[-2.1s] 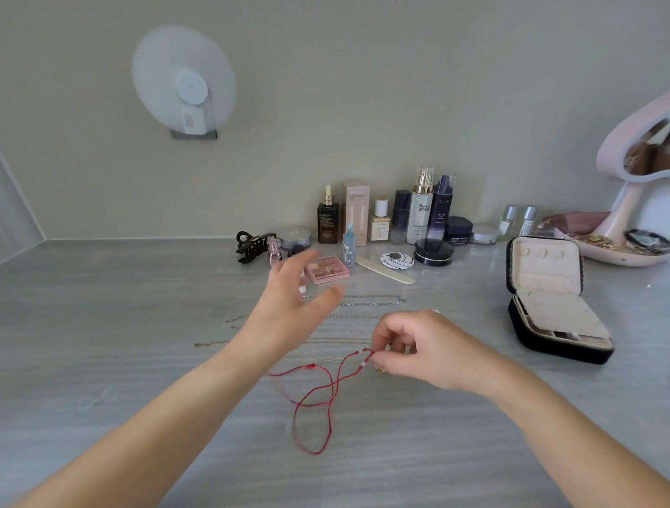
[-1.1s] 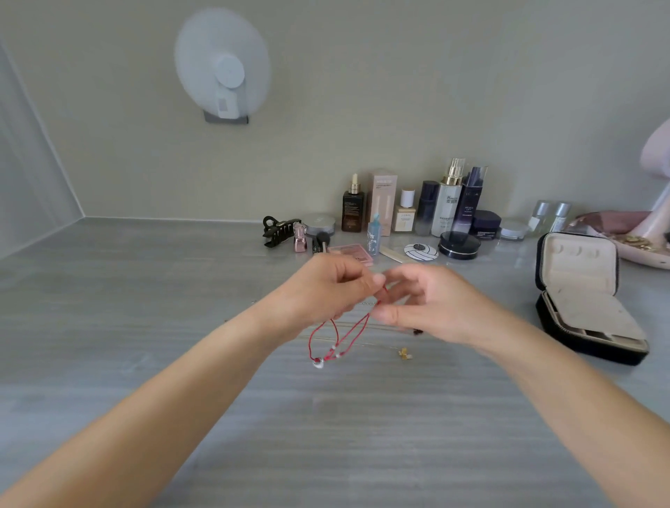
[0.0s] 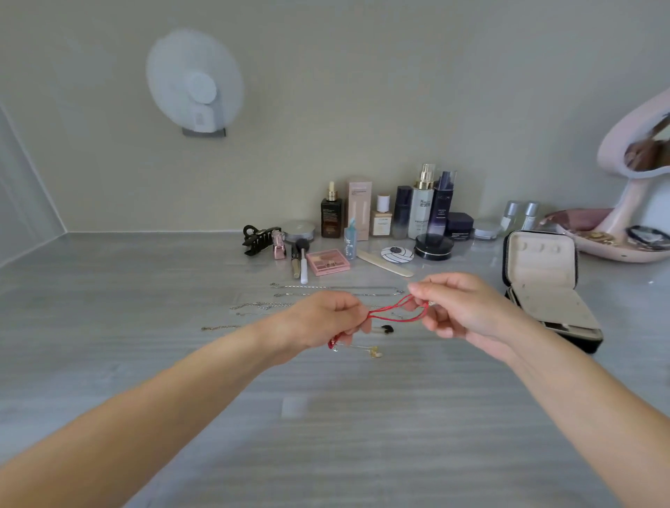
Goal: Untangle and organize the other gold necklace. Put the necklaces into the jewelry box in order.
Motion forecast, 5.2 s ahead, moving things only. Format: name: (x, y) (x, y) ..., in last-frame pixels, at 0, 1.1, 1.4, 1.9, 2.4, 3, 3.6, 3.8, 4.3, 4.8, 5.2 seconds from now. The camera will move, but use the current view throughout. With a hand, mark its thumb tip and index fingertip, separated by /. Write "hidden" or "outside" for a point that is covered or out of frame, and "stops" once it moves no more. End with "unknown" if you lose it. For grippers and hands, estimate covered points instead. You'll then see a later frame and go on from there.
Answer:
red cord necklace: (379, 314) (499, 281) (512, 295) (498, 313) (480, 306) (475, 307) (474, 309) (482, 313) (477, 314) (471, 315) (471, 315)
black jewelry box: (548, 293) (527, 316) (505, 352) (502, 364) stops
gold necklace with gold pendant: (348, 348) (348, 348) (348, 348) (348, 348) (348, 348) (348, 348) (348, 348) (348, 348) (348, 348) (290, 337) (299, 325)
left hand: (366, 307)/(370, 330) (494, 264)/(502, 283) (512, 279)/(521, 298) (500, 290)/(498, 309) (467, 276)/(471, 289) (462, 285)/(461, 289) (469, 294)/(459, 286) (469, 306)/(445, 282) (309, 336)/(313, 332) (308, 317)/(308, 324) (337, 284)/(328, 296)
right hand: (404, 288)/(412, 302) (509, 380)/(505, 311) (510, 435)/(478, 345) (498, 304)/(490, 295) (474, 280)/(469, 284) (464, 273)/(472, 280) (473, 305)/(490, 319) (482, 293)/(486, 300) (388, 306)/(396, 305) (360, 320)/(363, 316) (319, 311)/(327, 319)

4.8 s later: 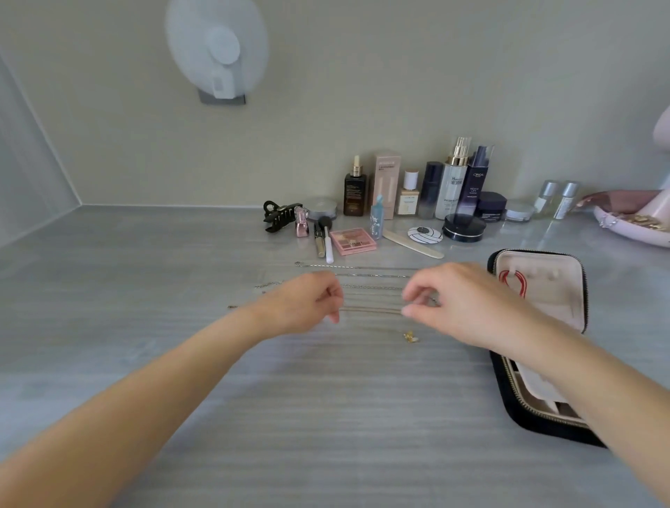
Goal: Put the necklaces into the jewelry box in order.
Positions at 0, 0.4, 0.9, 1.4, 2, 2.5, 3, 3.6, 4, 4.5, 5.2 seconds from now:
gold necklace with gold pendant: (345, 323) (367, 310) (479, 277) (571, 264) (566, 288) (547, 282) (527, 288) (520, 289) stops
left hand: (340, 298)/(341, 306) (376, 265)/(367, 278) (450, 239)/(471, 281) (534, 247)/(535, 270) (536, 273)/(535, 288) (509, 259)/(499, 241) (513, 270)/(501, 280) (502, 269)/(498, 281) (496, 268)/(494, 281) (500, 266)/(496, 282) (503, 261)/(505, 276)
right hand: (400, 304)/(402, 299) (356, 293)/(365, 301) (461, 239)/(460, 248) (548, 260)/(542, 253) (539, 280)/(543, 277) (524, 253)/(523, 260) (512, 252)/(505, 257) (519, 262)/(523, 265) (518, 270)/(524, 272) (522, 273)/(522, 278) (522, 284)/(528, 284)

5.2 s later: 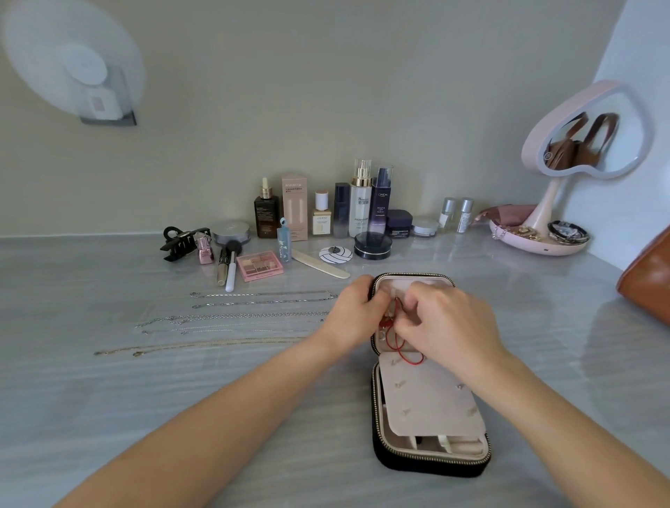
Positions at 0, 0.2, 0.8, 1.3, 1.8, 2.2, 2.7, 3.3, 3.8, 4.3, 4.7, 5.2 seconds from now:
gold necklace with black swan pendant: (215, 342) (215, 342) (215, 342) (215, 342) (260, 323) (300, 306) (394, 291) (417, 299) (405, 310) (402, 305) (405, 304) (413, 306)
left hand: (386, 281)/(384, 296) (394, 293)/(392, 299) (271, 313)/(272, 314) (209, 335)/(209, 335) (249, 288)/(246, 299) (311, 245)/(336, 275) (391, 292)/(392, 303) (426, 291)/(426, 302) (419, 294)/(414, 302) (415, 301)/(387, 255) (405, 291)/(395, 281) (408, 287)/(393, 270)
right hand: (398, 303)/(405, 303) (404, 294)/(410, 295) (298, 316)/(307, 322) (236, 316)/(248, 323) (236, 297)/(252, 309) (309, 249)/(313, 260) (420, 267)/(422, 279) (439, 286)/(428, 279) (414, 307)/(417, 307) (404, 285)/(405, 289) (410, 279)/(405, 284) (414, 280)/(425, 286)

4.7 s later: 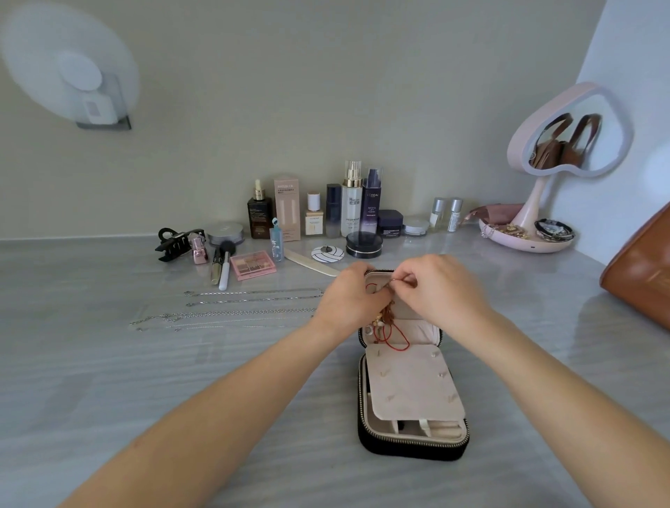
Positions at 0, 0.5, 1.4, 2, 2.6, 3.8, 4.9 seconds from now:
gold necklace with black swan pendant: (390, 299) (399, 301) (403, 313) (406, 322) stops
thin silver necklace with small pendant: (230, 326) (230, 326) (230, 326) (241, 320) (283, 286) (416, 292) (409, 296)
left hand: (391, 286)/(382, 277) (393, 282)/(380, 266) (290, 306)/(293, 308) (249, 299)/(245, 310) (295, 248)/(308, 264) (425, 277)/(421, 290) (416, 290)/(400, 274)
right hand: (395, 274)/(391, 279) (399, 275)/(410, 281) (342, 304)/(359, 312) (280, 300)/(277, 295) (295, 257)/(293, 266) (418, 277)/(405, 271) (416, 275)/(411, 282)

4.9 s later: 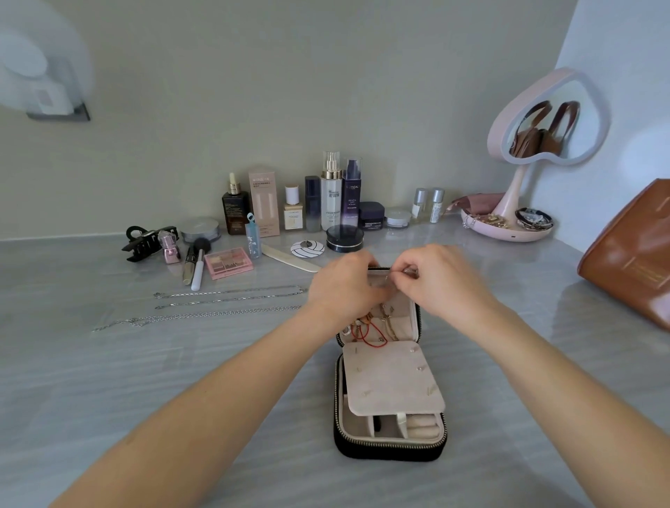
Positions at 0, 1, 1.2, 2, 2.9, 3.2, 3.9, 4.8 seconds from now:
thin silver necklace with small pendant: (386, 292) (390, 303) (388, 303) hidden (380, 307) (380, 307) hidden hidden
silver chain with pink charm: (215, 312) (215, 312) (215, 312) (214, 314) (265, 279) (340, 276) (370, 306) (374, 308)
left hand: (395, 285)/(379, 269) (388, 289)/(379, 263) (380, 301)/(366, 256) (229, 295)/(229, 303) (305, 250)/(314, 273) (347, 257)/(348, 277) (385, 282)/(378, 294) (367, 280)/(360, 268)
right hand: (394, 269)/(389, 277) (400, 301)/(414, 310) (385, 305)/(405, 305) (266, 277)/(275, 284) (315, 220)/(314, 228) (398, 247)/(397, 252) (385, 290)/(382, 291) (373, 269)/(395, 284)

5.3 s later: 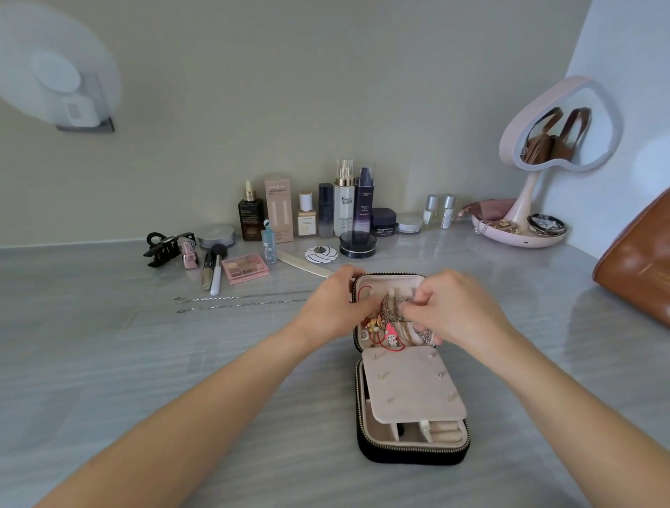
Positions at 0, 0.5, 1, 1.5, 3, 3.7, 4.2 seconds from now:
silver link chain: (244, 302) (244, 302) (256, 303) (312, 289) (414, 297) (408, 300) (412, 302)
left hand: (380, 291)/(367, 271) (250, 302)/(244, 294) (265, 281)/(259, 293) (328, 253)/(327, 266) (405, 287)/(401, 281) (406, 290)/(395, 273) (398, 291)/(395, 278)
right hand: (405, 302)/(421, 321) (364, 280)/(382, 303) (297, 293)/(297, 290) (326, 267)/(328, 270) (415, 287)/(415, 289) (405, 286)/(407, 284) (418, 281)/(415, 286)

